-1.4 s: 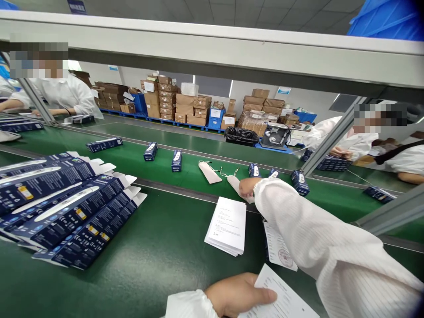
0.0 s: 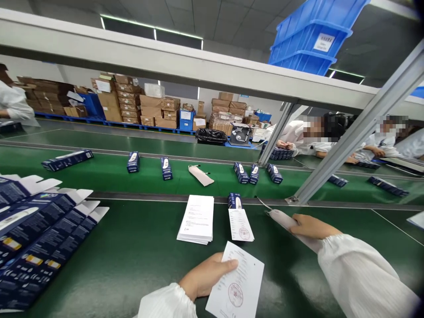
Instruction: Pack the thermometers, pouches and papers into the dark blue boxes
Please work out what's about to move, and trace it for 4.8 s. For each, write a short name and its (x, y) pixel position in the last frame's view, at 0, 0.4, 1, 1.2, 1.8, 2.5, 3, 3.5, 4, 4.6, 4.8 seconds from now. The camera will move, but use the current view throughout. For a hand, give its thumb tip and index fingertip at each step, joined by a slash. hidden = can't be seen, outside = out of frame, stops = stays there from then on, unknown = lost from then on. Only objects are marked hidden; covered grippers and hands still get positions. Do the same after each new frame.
grey drawstring pouch: (291, 226) hidden hidden hidden hidden (323, 256) stops
grey drawstring pouch: (201, 175) (201, 175) (202, 172) (209, 166) hidden (199, 296) outside (146, 312) outside hidden hidden
white stamped papers: (236, 283) (237, 277) (237, 267) (238, 265) (215, 250) (212, 288) (190, 300) (187, 281) (194, 280) (264, 249) (276, 218)
dark blue thermometer box: hidden hidden hidden hidden hidden hidden hidden outside outside (232, 260) (233, 258)
right hand: (290, 227)/(291, 228) (244, 190)/(244, 190) (210, 177)/(212, 173) (222, 172)/(219, 165) (247, 218)/(237, 203) (204, 266)/(206, 233) (192, 291)/(191, 254) (187, 278)/(189, 256) (194, 272)/(199, 252) (265, 244)/(257, 224) (279, 229)/(273, 211)

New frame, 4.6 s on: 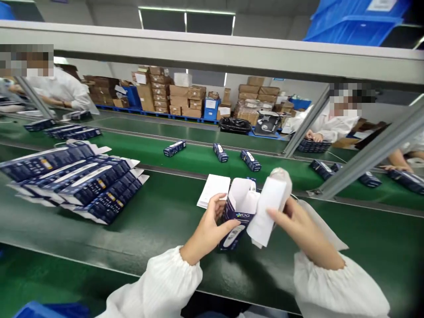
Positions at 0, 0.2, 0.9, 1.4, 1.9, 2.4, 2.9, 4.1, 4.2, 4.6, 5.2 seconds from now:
grey drawstring pouch: (281, 187) (305, 163) (288, 170) (249, 191) (231, 216) hidden hidden hidden hidden hidden hidden
white stamped papers: (266, 212) (279, 186) (262, 186) (235, 203) hidden hidden hidden hidden hidden hidden hidden
dark blue thermometer box: (237, 215) (241, 215) (240, 212) (232, 215) (224, 219) (232, 215) (233, 221) (265, 169) (270, 174) (275, 161) (275, 161)
white instruction leaflet: hidden hidden hidden hidden hidden hidden hidden (221, 186) (221, 186) (224, 187) (232, 198)
left hand: (238, 220)/(229, 198) (246, 227)/(238, 201) (251, 217)/(237, 193) (242, 214)/(237, 197) (235, 230)/(229, 202) (228, 214)/(229, 198) (228, 229)/(235, 217) (214, 198)/(218, 191) (225, 200)/(226, 192) (222, 202)/(228, 197) (226, 195)/(227, 193)
right hand: (267, 206)/(264, 195) (279, 193)/(278, 183) (259, 190)/(268, 186) (254, 194)/(254, 175) (247, 206)/(237, 204) (238, 212)/(233, 201) (234, 231)/(232, 209) (279, 170)/(277, 173) (279, 169)/(277, 173) (263, 196)/(260, 191) (255, 210)/(254, 212)

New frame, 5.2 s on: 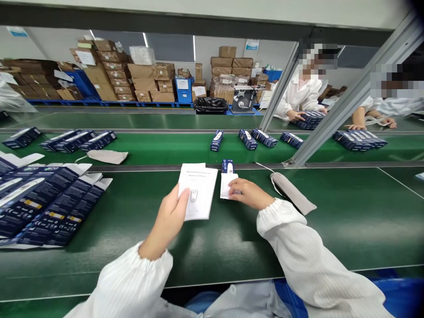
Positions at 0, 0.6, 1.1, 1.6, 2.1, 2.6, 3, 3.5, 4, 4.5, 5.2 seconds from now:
white instruction leaflet: (197, 193) (213, 230) (181, 233) (169, 234) (179, 230) (216, 259) (241, 265) (257, 262) (190, 232) (180, 246) (136, 250)
stamped certificate card: (229, 185) (214, 222) (186, 228) (178, 235) (185, 226) (216, 255) (239, 259) (250, 254) (193, 227) hidden hidden
grey drawstring pouch: (107, 156) (107, 156) (107, 156) (127, 161) (226, 148) (268, 207) (290, 210) (289, 227) (208, 204) (168, 223) (124, 227)
left hand: (192, 190)/(196, 186) (204, 206)/(216, 205) (189, 215)/(197, 211) (186, 221)/(197, 216) (187, 212)/(196, 211) (215, 231)/(220, 235) (240, 240)/(244, 245) (252, 236)/(258, 236) (191, 213)/(198, 205) (185, 214)/(186, 197) (107, 212)/(117, 192)
right hand: (231, 196)/(230, 198) (213, 225)/(216, 231) (163, 188)/(169, 193) (142, 158)/(146, 157) (235, 140)/(237, 144) (269, 208)/(270, 208) (291, 219)/(284, 210) (293, 234)/(274, 213) (208, 210)/(211, 195) (192, 231)/(193, 203) (146, 240)/(153, 221)

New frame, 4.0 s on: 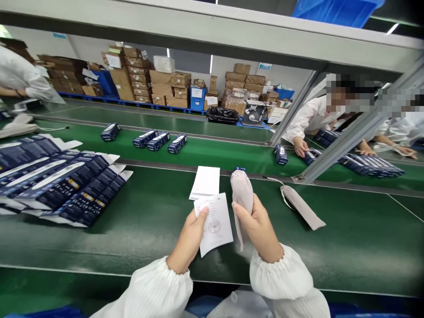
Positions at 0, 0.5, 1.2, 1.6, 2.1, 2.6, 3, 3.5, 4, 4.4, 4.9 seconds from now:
white instruction leaflet: (214, 223) (207, 233) (175, 229) (188, 228) (213, 211) (243, 176) (246, 178) (230, 182) (215, 201) hidden hidden
grey drawstring pouch: (242, 196) (202, 210) (168, 207) (181, 205) (210, 192) (262, 156) (270, 160) (244, 167) (220, 193) (215, 208) hidden
dark blue thermometer box: hidden (14, 160) (14, 160) (9, 157) (196, 220) (220, 207) (224, 205) (220, 208) (214, 211) (213, 212) (218, 209)
left hand: (213, 207)/(217, 202) (210, 208)/(207, 193) (146, 195)/(152, 180) (5, 145)/outside (196, 218)/(188, 214) (229, 216)/(222, 193) (235, 212)/(227, 189) (230, 210)/(219, 188) (227, 210)/(220, 187) (220, 219)/(214, 194) (217, 209)/(216, 191)
right hand: (231, 206)/(232, 194) (212, 224)/(214, 199) (174, 226)/(177, 211) (185, 220)/(193, 207) (210, 210)/(217, 198) (240, 181)/(250, 172) (243, 184)/(252, 178) (229, 189)/(237, 182) (226, 193)/(220, 184) (236, 198)/(225, 189) (222, 205)/(220, 192)

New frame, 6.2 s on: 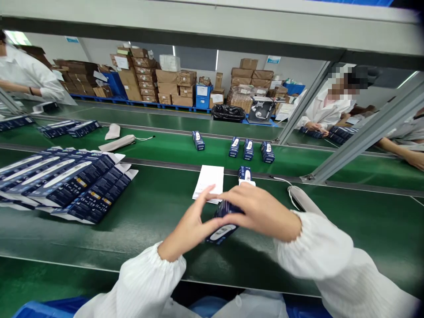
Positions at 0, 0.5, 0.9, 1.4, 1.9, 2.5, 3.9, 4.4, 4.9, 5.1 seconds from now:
dark blue thermometer box: (223, 223) (227, 148) (303, 157) stops
white instruction leaflet: hidden (208, 180) (208, 180) (214, 179) (216, 181) (229, 225) (206, 231) (216, 236) (239, 265) (269, 261)
stamped certificate card: hidden (245, 192) (245, 192) (248, 190) (249, 192) (230, 217) (210, 231) (216, 234) (237, 261) (259, 259)
grey drawstring pouch: (117, 143) (117, 143) (117, 143) (117, 143) (117, 143) (117, 143) (213, 150) (283, 200) (287, 209) (320, 224)
left hand: (216, 208)/(209, 182) (184, 181)/(186, 177) (220, 189)/(220, 180) (220, 190)/(223, 186) (224, 174)/(224, 168) (227, 206)/(233, 206) (216, 219)/(222, 219) (222, 216)/(226, 220) (241, 238)/(244, 242) (264, 242)/(267, 236)
right hand: (226, 212)/(221, 196) (238, 140)/(236, 147) (247, 200)/(246, 194) (249, 203)/(249, 203) (256, 188)/(256, 194) (225, 226)/(231, 231) (233, 132)/(231, 140) (298, 228)/(291, 227) (281, 216)/(281, 203) (308, 233)/(296, 215)

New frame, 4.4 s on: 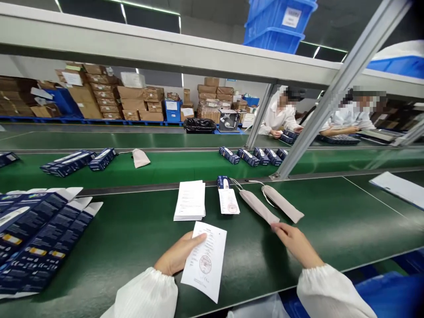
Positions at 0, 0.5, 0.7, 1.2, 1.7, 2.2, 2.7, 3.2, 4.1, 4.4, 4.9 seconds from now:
white instruction leaflet: (204, 261) (232, 285) (257, 272) (241, 266) (195, 254) (198, 261) (163, 273) (168, 255) (240, 187) (215, 211) hidden
stamped certificate card: (205, 257) (230, 280) (249, 272) (239, 259) (199, 250) hidden hidden hidden hidden hidden hidden
grey drawstring pouch: (258, 207) (260, 213) (282, 222) (264, 226) (199, 236) (191, 240) (146, 265) (156, 242) (254, 167) (227, 203) (206, 234)
dark blue thermometer box: hidden hidden hidden hidden hidden hidden outside outside (211, 229) (210, 232) (203, 234)
left hand: (207, 235)/(213, 238) (230, 253)/(234, 257) (250, 252)/(252, 245) (232, 234)/(240, 236) (188, 227)/(194, 217) (204, 232)/(197, 214) (168, 246)/(170, 223) (27, 221)/(31, 213) (220, 236)/(206, 209) (220, 229)/(210, 207) (217, 234)/(208, 211)
right hand: (277, 227)/(271, 228) (262, 218)/(260, 206) (285, 230)/(273, 216) (254, 231)/(245, 214) (207, 236)/(209, 208) (203, 246)/(202, 218) (173, 268)/(168, 239) (172, 247)/(175, 233) (240, 187)/(238, 176) (218, 218)/(218, 197) (216, 223)/(209, 226)

